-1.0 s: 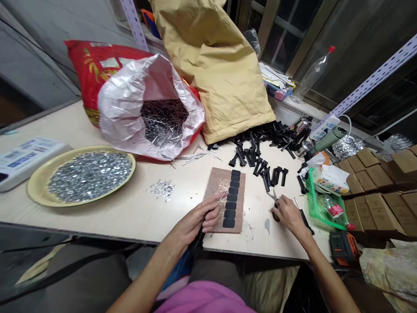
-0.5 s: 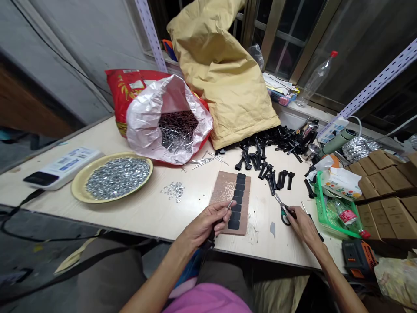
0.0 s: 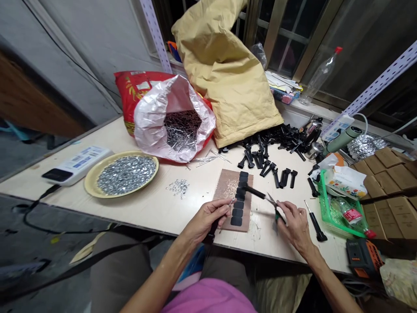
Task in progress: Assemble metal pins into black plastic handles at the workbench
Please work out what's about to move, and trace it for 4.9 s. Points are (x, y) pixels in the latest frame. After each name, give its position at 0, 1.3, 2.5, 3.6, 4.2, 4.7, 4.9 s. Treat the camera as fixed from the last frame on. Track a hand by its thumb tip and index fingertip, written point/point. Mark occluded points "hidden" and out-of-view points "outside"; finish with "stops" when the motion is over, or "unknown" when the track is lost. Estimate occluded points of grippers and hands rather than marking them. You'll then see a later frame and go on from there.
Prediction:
green-handled scissors: (277, 210) (243, 213) (244, 215) (247, 215) (279, 205) (244, 212) (244, 213)
black plastic handle with metal pin: (212, 231) (212, 236) (214, 237) (215, 239) (214, 236) (210, 243) (209, 244)
black plastic handle: (254, 191) (223, 188) stops
right hand: (283, 216)/(276, 201) (247, 221)/(238, 209) (244, 221)/(238, 210) (246, 223)/(240, 212) (287, 212)/(278, 203) (253, 218)/(244, 207) (254, 218)/(244, 207)

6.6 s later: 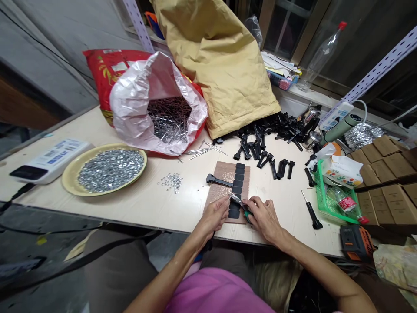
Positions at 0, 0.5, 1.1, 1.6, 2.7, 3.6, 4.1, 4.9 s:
green-handled scissors: (243, 207) (276, 200) (249, 217) (247, 217) (269, 195) (277, 199) stops
black plastic handle with metal pin: (210, 238) hidden hidden hidden (206, 226) hidden hidden hidden
left hand: (235, 199)/(232, 196) (229, 200)/(232, 194) (226, 202)/(229, 198) (226, 201)/(229, 197) (226, 195)/(229, 188) (237, 209)/(239, 209) (240, 205)/(240, 210) (234, 200)/(232, 202)
right hand: (252, 215)/(242, 204) (279, 207)/(273, 197) (244, 234)/(240, 212) (251, 232)/(240, 218) (272, 204)/(266, 193) (238, 203)/(237, 208) (238, 203)/(239, 206) (254, 203)/(249, 205)

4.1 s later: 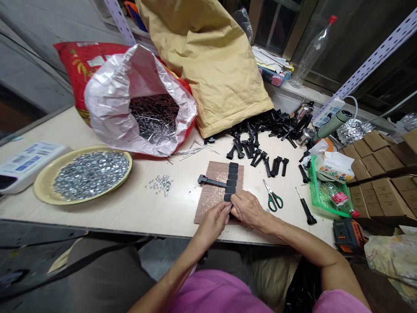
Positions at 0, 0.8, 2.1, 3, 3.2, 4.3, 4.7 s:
black plastic handle with metal pin: hidden hidden (189, 285) (192, 285) outside (199, 293) (200, 292)
left hand: (233, 205)/(234, 209) (226, 201)/(225, 202) (192, 238)/(194, 244) (176, 238)/(181, 242) (176, 240)/(182, 241) (182, 249)/(190, 246) (183, 247)/(194, 246)
right hand: (231, 202)/(233, 206) (247, 202)/(242, 204) (180, 256)/(187, 256) (186, 249)/(192, 255) (191, 268)/(197, 278) (194, 254)/(201, 254) (196, 251)/(199, 251)

